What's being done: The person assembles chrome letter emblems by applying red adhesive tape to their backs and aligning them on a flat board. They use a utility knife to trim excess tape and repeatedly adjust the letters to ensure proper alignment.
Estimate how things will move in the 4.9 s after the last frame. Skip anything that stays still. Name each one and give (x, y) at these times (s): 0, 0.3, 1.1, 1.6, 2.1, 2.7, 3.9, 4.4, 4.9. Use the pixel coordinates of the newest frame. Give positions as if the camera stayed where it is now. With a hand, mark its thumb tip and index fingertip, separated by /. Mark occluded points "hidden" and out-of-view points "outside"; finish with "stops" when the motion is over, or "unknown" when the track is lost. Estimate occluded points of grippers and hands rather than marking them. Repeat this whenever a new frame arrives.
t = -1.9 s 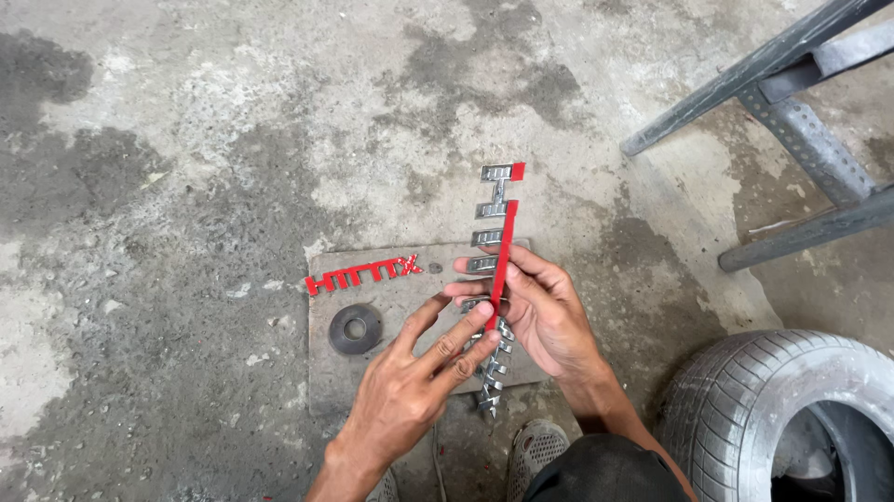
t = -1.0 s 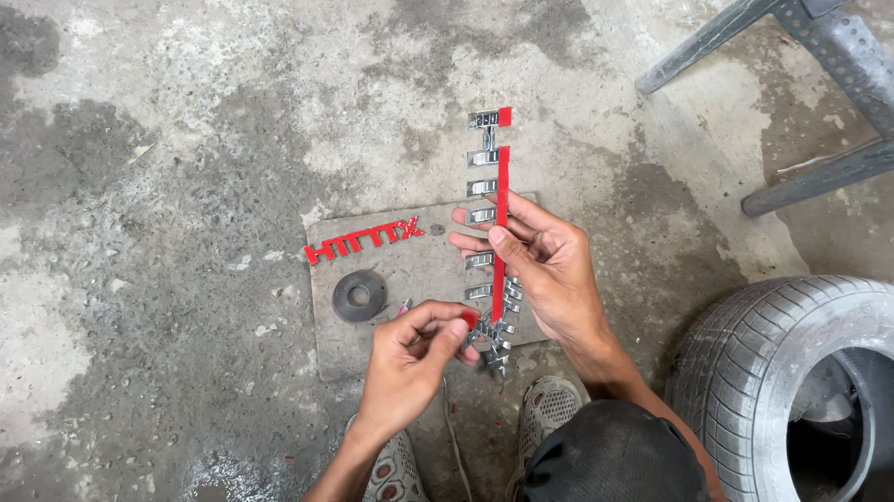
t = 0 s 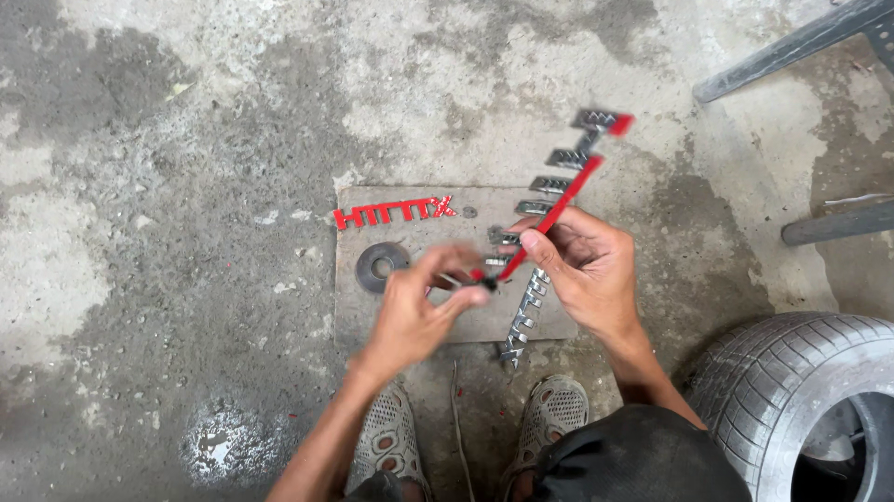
chrome letter emblem with red tape strip: (550, 204) (468, 310) (465, 314) (468, 310) (466, 314) (467, 314) (467, 313) (480, 324) (487, 310)
pink utility knife: (427, 295) (427, 295) (457, 251) (463, 243) (469, 235) hidden (439, 272) stops
left hand: (474, 292)/(454, 245) (403, 296)/(400, 288) (448, 311)/(446, 298) (460, 318)/(462, 285) (460, 308)/(458, 286) (459, 315)/(462, 288) (457, 356)/(452, 322) (462, 368)/(470, 335) (438, 325)/(449, 326)
right hand: (530, 241)/(523, 220) (477, 299)/(454, 291) (474, 290)/(475, 280) (473, 290)/(478, 289) (472, 289)/(477, 288) (472, 290)/(477, 289) (470, 311)/(479, 286) (507, 271)/(497, 265) (492, 288)/(486, 276)

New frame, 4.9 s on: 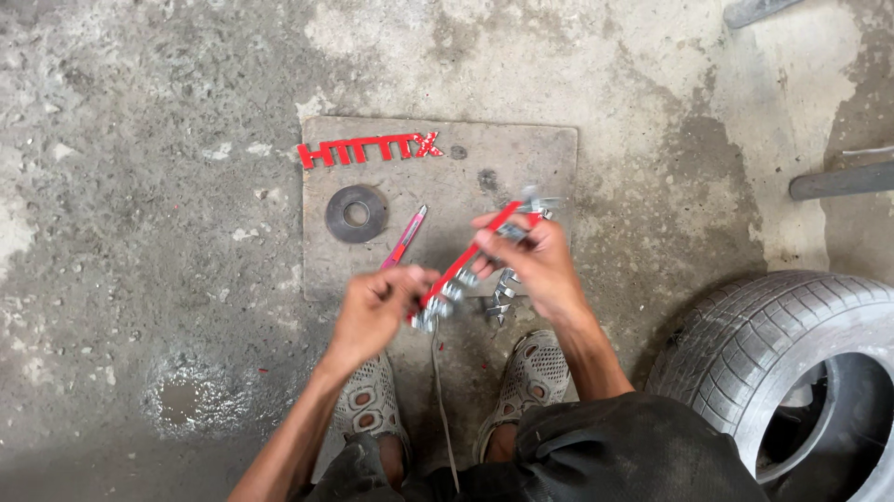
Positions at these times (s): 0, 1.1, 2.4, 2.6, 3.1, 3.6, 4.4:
chrome letter emblem with red tape strip: (475, 262) (521, 200) (537, 234) (537, 229) (506, 256) (512, 267) (526, 281)
roll of red-backed adhesive tape: (356, 213) (427, 226) (459, 243) (457, 255) (427, 271) (398, 312) (395, 321)
left hand: (419, 278)/(432, 278) (443, 218)/(448, 206) (452, 268)/(452, 237) (453, 268)/(453, 240) (423, 267)/(425, 257) (435, 288)/(433, 277) (447, 294)/(436, 285)
right hand: (481, 239)/(475, 225) (577, 193)/(568, 180) (478, 250)/(475, 226) (477, 249)/(476, 235) (501, 238)/(489, 221) (503, 270)/(483, 249) (509, 280)/(496, 248)

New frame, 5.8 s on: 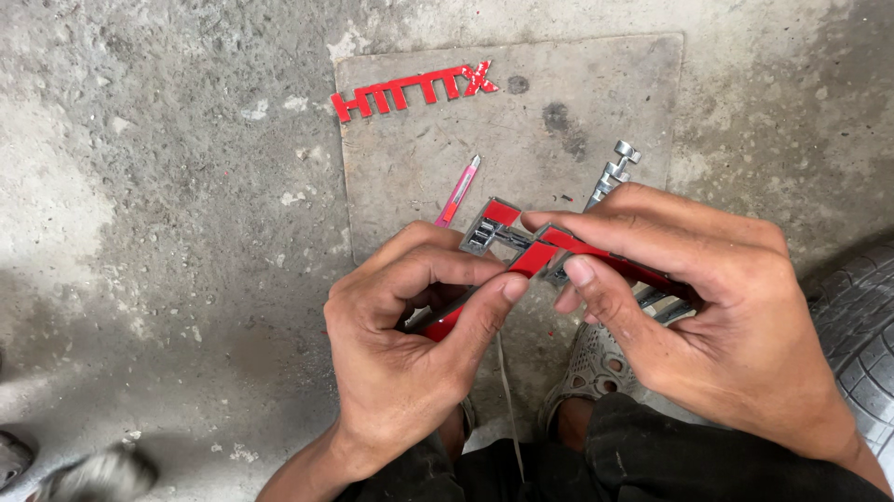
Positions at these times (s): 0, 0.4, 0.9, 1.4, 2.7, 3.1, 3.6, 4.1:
chrome letter emblem with red tape strip: (587, 259) (585, 260) (586, 257) (592, 244) (583, 242) (570, 241) (562, 243) (572, 241)
roll of red-backed adhesive tape: (444, 315) (444, 316) (457, 316) (472, 314) (472, 306) (465, 303) (472, 304) (473, 301)
left hand: (516, 284)/(501, 272) (519, 282)/(501, 273) (530, 286)/(516, 278) (534, 282)/(527, 269) (538, 272)/(527, 260) (525, 271)/(511, 263) (530, 279)/(521, 271) (532, 284)/(523, 261)
right hand: (568, 267)/(541, 215) (567, 270)/(535, 218) (563, 263)/(554, 232) (572, 244)/(565, 221) (560, 244)/(557, 238) (576, 251)/(556, 221) (568, 247)/(572, 226) (559, 266)/(556, 245)

